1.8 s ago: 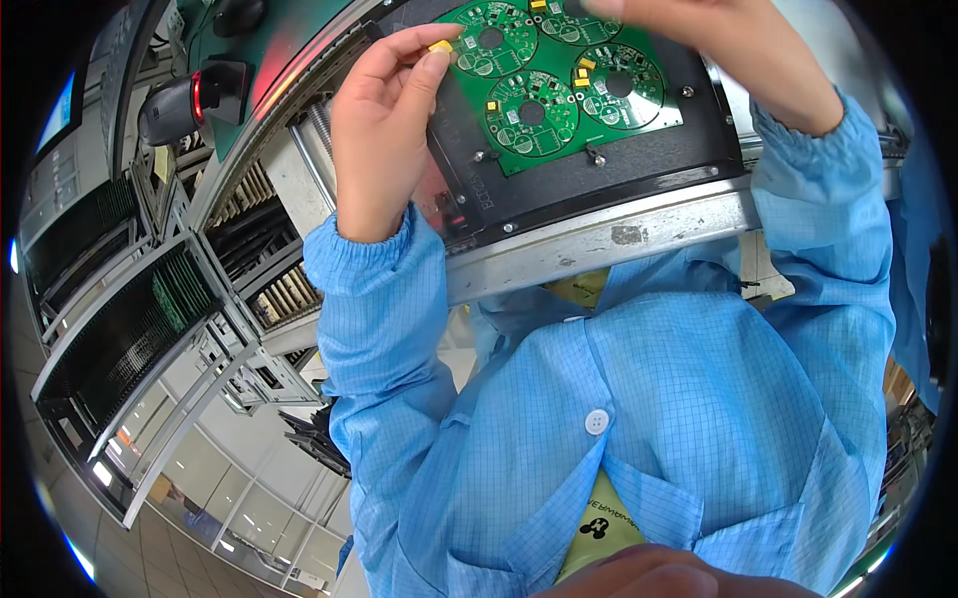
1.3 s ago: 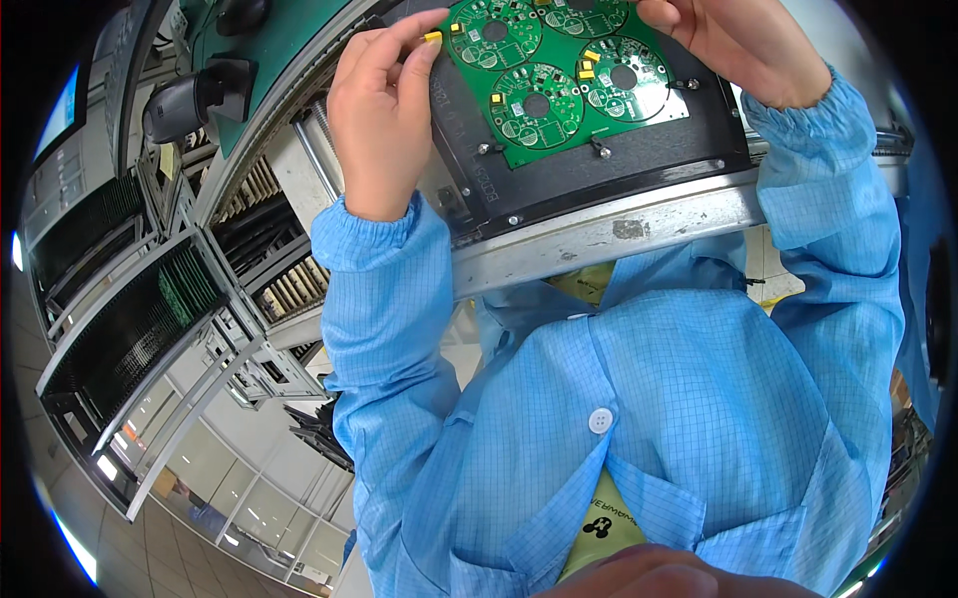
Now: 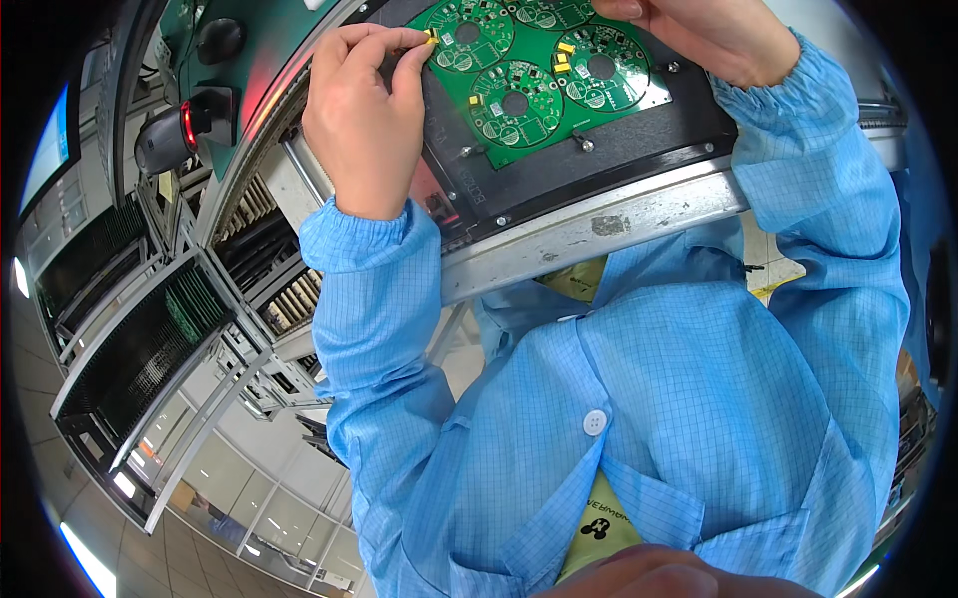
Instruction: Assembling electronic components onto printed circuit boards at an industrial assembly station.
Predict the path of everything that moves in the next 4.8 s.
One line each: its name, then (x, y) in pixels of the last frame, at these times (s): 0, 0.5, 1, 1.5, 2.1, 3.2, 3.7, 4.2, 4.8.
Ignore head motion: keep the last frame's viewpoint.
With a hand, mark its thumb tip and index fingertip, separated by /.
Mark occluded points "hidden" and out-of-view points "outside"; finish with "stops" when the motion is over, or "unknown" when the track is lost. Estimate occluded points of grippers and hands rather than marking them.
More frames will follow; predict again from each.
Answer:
yellow box capacitor: hidden (334, 94) hidden hidden (495, 94) hidden (521, 85) stops
left hand: (424, 47)/(416, 46) (287, 71)/(307, 34) (363, 80)/(371, 47) (432, 87)/(431, 75) (481, 107)/(476, 100) (488, 114)/(504, 102) (499, 111)/(507, 96) (456, 71)/(449, 21) (464, 50)/(464, 15)
right hand: outside outside (459, 8)/(454, 3) outside outside (521, 52)/(509, 34) (539, 67)/(528, 54) (541, 61)/(532, 50) (548, 59)/(540, 53)

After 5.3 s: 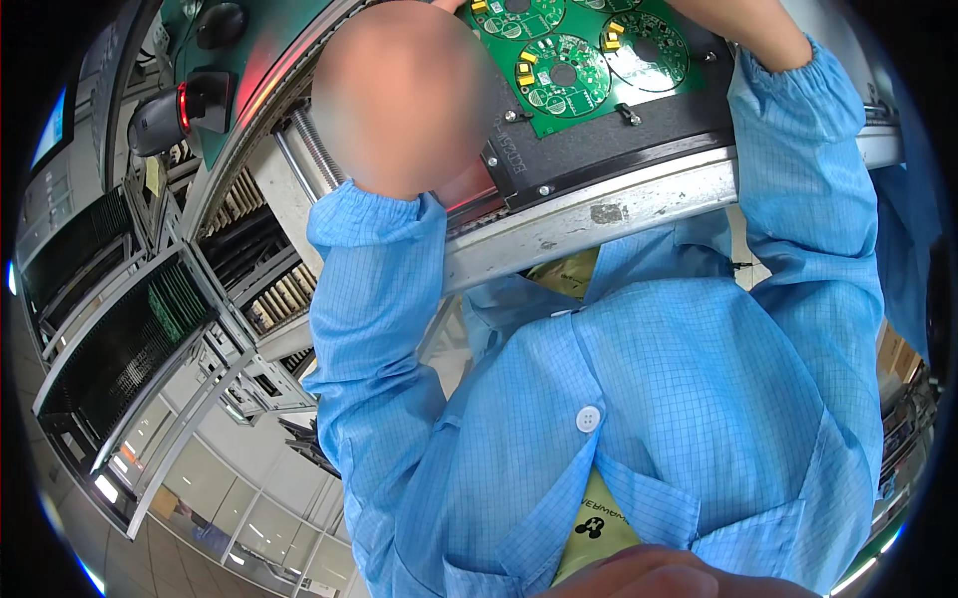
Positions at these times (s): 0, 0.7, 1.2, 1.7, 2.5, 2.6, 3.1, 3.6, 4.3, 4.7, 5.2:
black board carrier tray: (584, 57) (584, 57) (606, 53) (819, 29) hidden hidden hidden hidden hidden hidden hidden
black board carrier tray: hidden hidden hidden hidden (339, 498) (339, 498) (350, 486) (283, 475) (350, 163) (366, 150) (501, 48)
left hand: (471, 44)/outside (458, 45)/outside (437, 61)/(423, 50) (690, 12)/outside (377, 324)/(346, 322) (358, 366)/(333, 369) (334, 454)/(321, 459) (348, 373)/(331, 351) (324, 210)/(296, 196) (328, 197)/(301, 188) (181, 307)/(171, 309)
right hand: outside outside outside outside outside outside outside (423, 72)/(396, 63) (498, 93)/(468, 61) (509, 58)/(490, 11) outside

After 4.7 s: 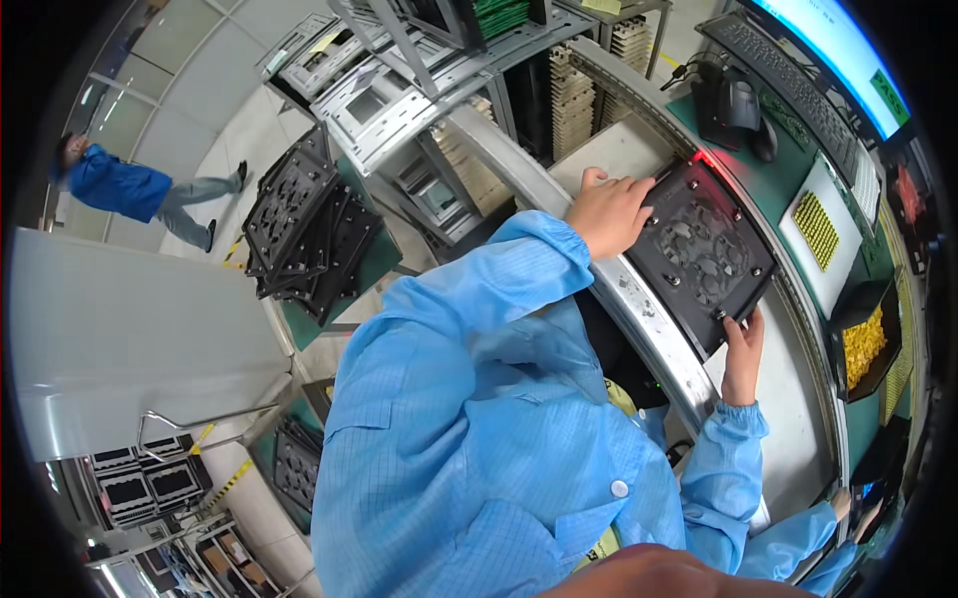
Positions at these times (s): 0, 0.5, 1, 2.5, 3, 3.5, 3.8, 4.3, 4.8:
black board carrier tray: (699, 254) (720, 299) (726, 287) (779, 257) stops
green circuit board panel: hidden (484, 1) (622, 73) (721, 165) (730, 195) (724, 153) (724, 153) (725, 151) (719, 145)
left hand: (644, 210)/(645, 186) (482, 22)/(480, 10) (585, 101)/(616, 92) (687, 126)/(694, 131) (698, 173)/(716, 172) (687, 139)/(697, 140) stops
right hand: (730, 318)/(746, 299) (773, 376)/(770, 360) (778, 337)/(795, 324) (741, 281)/(746, 268) (735, 283)/(739, 269) (731, 283)/(734, 270) stops

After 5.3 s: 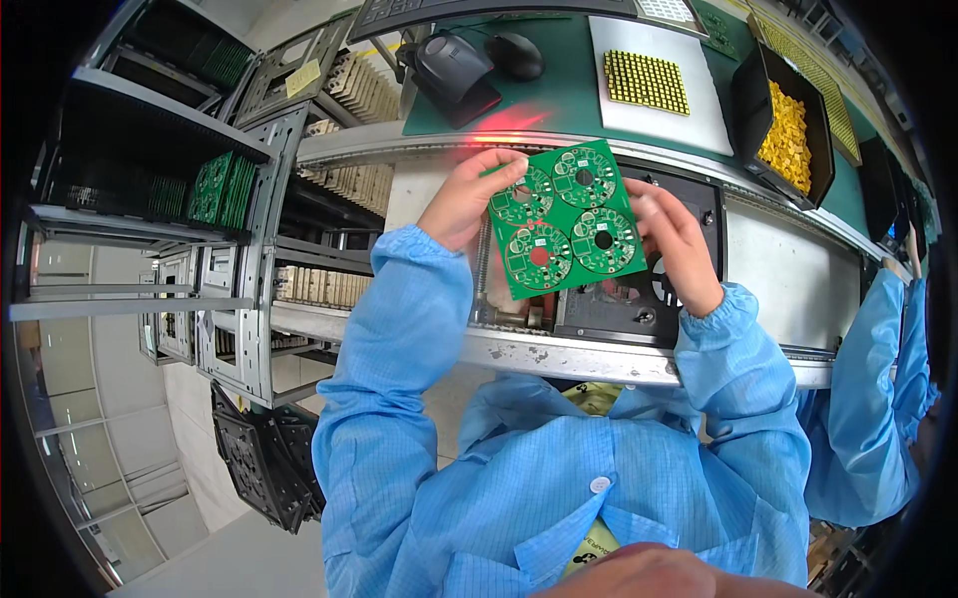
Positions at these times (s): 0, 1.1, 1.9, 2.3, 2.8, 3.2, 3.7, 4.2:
green circuit board panel: (564, 217) (545, 134) (547, 113) (528, 92) (528, 87) (625, 168) (677, 255) (669, 254)
left hand: (521, 163)/(530, 162) (479, 140)/(495, 135) (470, 119)/(484, 108) (454, 111)/(465, 105) (471, 119)/(481, 105) (612, 258)/(614, 205) (594, 257)/(589, 250) (610, 269)/(631, 245)
right hand: (633, 216)/(616, 198) (639, 208)/(619, 193) (607, 251)/(601, 211) (601, 260)/(593, 228) (602, 257)/(597, 213) (688, 219)/(675, 190) (729, 251)/(724, 229) (712, 250)/(716, 224)

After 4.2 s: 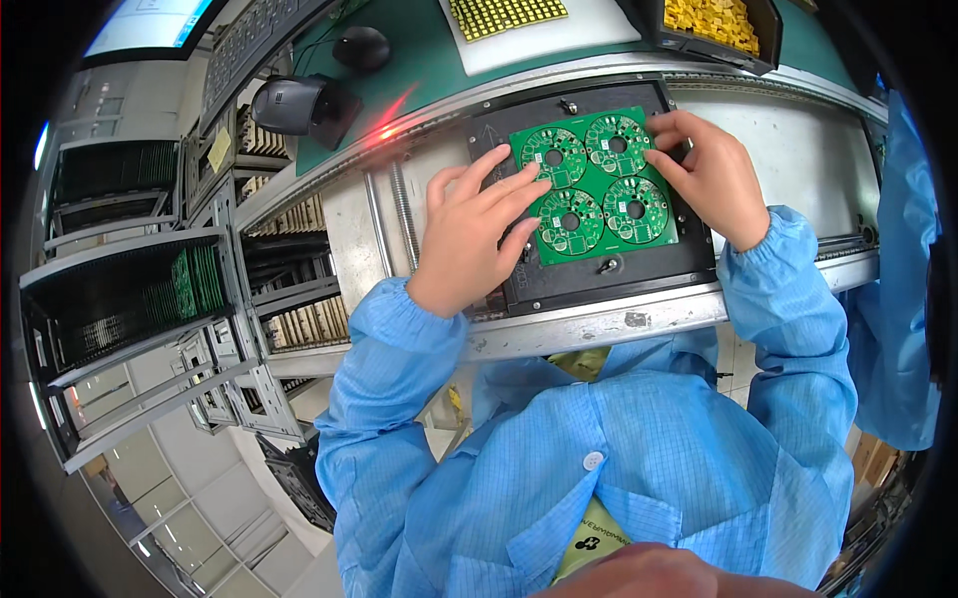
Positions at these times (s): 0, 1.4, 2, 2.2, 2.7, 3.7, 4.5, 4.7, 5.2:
green circuit board panel: (593, 185) (527, 199) stops
left hand: (532, 225)/(545, 191) (557, 133)/(562, 98) (536, 155)/(543, 125) (525, 217)/(540, 179) (558, 256)/(568, 232) (525, 144)/(527, 135) (478, 47)/(472, 41) (472, 42)/(468, 37) (505, 154)/(505, 147)
right hand: (656, 157)/(652, 125) (651, 134)/(657, 106) (662, 130)/(652, 110) (660, 127)/(655, 111) (672, 138)/(670, 123) (685, 225)/(696, 207) (585, 33)/(583, 29) (578, 19)/(576, 18) (626, 102)/(605, 109)

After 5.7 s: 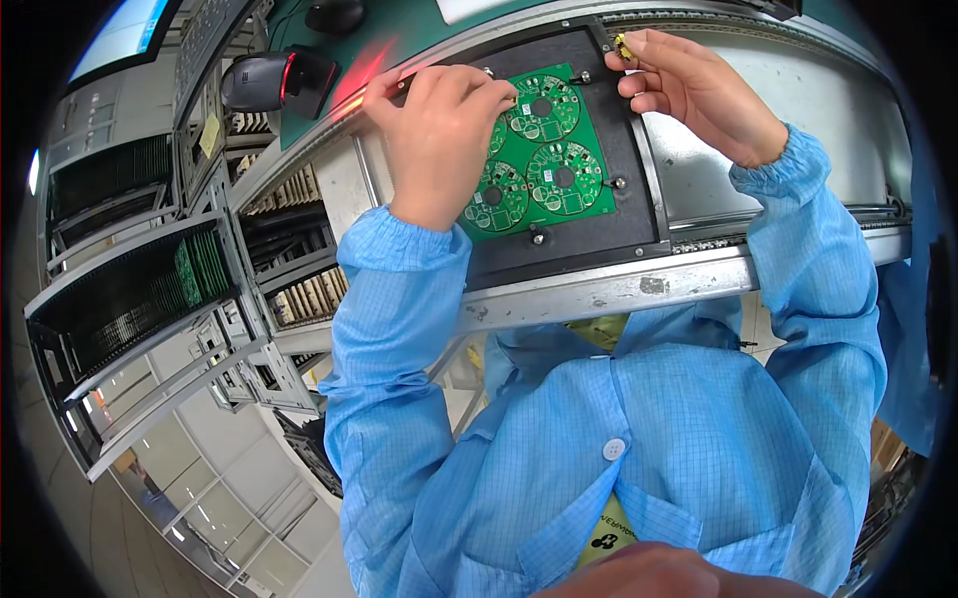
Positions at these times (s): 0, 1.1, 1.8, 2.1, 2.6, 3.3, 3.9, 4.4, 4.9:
small yellow-topped transformer: (513, 99) (535, 86) stops
small yellow-topped transformer: (623, 48) (573, 147) (572, 148) (570, 151) stops
small yellow-topped transformer: hidden hidden hidden hidden hidden (576, 123) (538, 151) (482, 171) (494, 176)
left hand: (498, 105)/(502, 99) (421, 125)/(423, 117) (448, 130)/(449, 122) (460, 121)/(459, 116) (454, 120)/(454, 110) (460, 121)/(457, 105) (527, 166)/(527, 154) (482, 183)/(484, 166) (486, 184)/(487, 172)
right hand: (637, 37)/(610, 50) (570, 156)/(562, 145) (575, 157)/(567, 148) (592, 164)/(568, 148) (596, 114)/(590, 102) (579, 139)/(564, 112) (569, 166)/(547, 106) (561, 114)/(543, 88) (571, 123)/(572, 117)

